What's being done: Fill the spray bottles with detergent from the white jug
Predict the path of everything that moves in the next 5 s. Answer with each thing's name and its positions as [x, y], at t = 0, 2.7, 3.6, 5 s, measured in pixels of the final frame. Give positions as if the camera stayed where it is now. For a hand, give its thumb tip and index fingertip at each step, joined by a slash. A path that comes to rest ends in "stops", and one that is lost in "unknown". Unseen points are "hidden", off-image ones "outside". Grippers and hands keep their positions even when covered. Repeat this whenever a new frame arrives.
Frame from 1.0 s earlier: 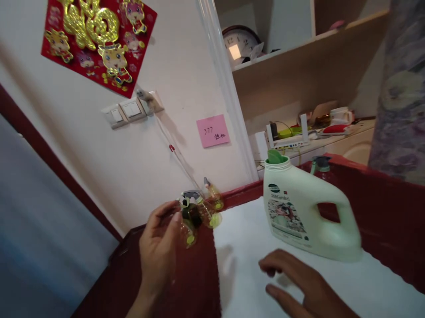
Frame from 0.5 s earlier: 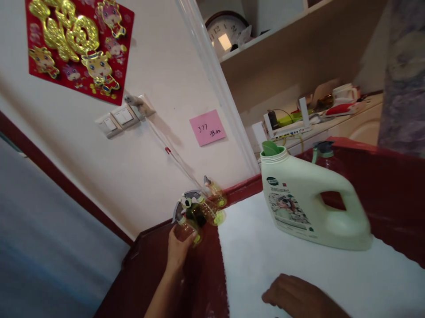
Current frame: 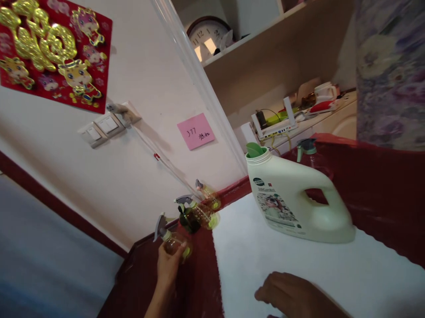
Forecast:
translucent yellow spray bottle: [178, 246] [267, 302] [269, 286] [267, 275]
gray trigger spray head with tube: [161, 228] [208, 273] hidden [182, 271]
left hand: [185, 240]/[173, 238] [230, 278]/[225, 268] unknown
right hand: [265, 315]/[256, 301] outside/[250, 267] outside/[257, 249] [283, 280]/[274, 234]

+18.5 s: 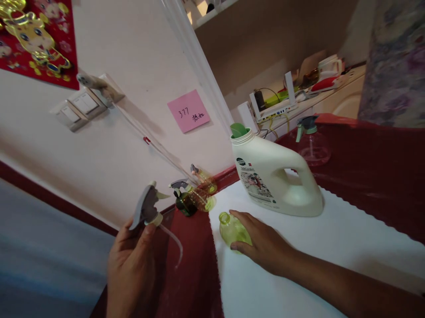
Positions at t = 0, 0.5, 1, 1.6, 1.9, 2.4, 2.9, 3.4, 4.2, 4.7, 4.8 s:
gray trigger spray head with tube: [149, 208] [166, 183] [179, 189] [213, 207] [217, 207] [215, 211] stops
left hand: [155, 220]/[147, 211] [178, 192]/[166, 189] [190, 199]/[181, 195] [220, 217]/[212, 209] [224, 218]/[218, 209] [222, 220]/[219, 209] [228, 221]/[219, 212] [224, 220]/[224, 217] [226, 220]/[223, 212] [224, 219]/[226, 214] [226, 220]/[222, 211]
right hand: [235, 244]/[230, 212] [234, 246]/[229, 212] [234, 246]/[229, 212] [234, 245]/[228, 211] [234, 241]/[232, 206] [217, 208]/[210, 200] [215, 213]/[215, 207] stops

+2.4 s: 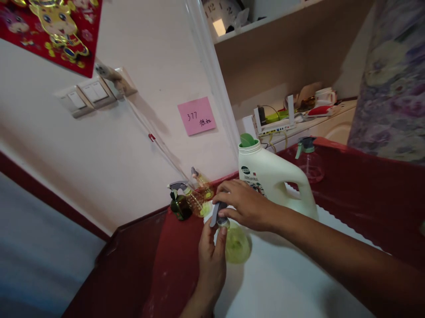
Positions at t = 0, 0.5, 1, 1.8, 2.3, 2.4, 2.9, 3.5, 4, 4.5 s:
gray trigger spray head with tube: [218, 215] [215, 216] [216, 217] [218, 215] [219, 216] [220, 216] [216, 219] [221, 218] [218, 220] [217, 223]
left hand: [224, 225]/[220, 214] [230, 227]/[219, 217] [226, 225]/[224, 222] [228, 225]/[224, 218] [225, 225]/[226, 220] [228, 225]/[223, 217] [226, 225]/[226, 225] [226, 224]/[226, 216] [213, 221]/[221, 213] [226, 227]/[226, 217]
right hand: [219, 213]/[212, 204] [217, 218]/[217, 212] [218, 219]/[218, 212] [219, 218]/[220, 212] [219, 217]/[220, 213] [219, 217]/[221, 213] [220, 216]/[221, 212] [220, 216]/[220, 213] [234, 254]/[235, 205] [234, 225]/[244, 189]

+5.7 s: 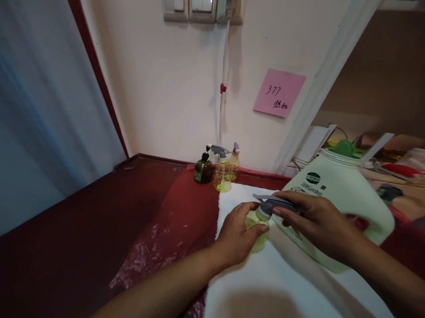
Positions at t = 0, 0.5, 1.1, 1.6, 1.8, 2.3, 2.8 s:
left hand: [266, 228]/[264, 207] [266, 227]/[262, 208] [272, 225]/[259, 205] [266, 216]/[265, 209] [275, 221]/[264, 208] [270, 219]/[270, 213] [269, 217]/[267, 209]
right hand: [274, 206]/[268, 205] [265, 206]/[274, 212] stops

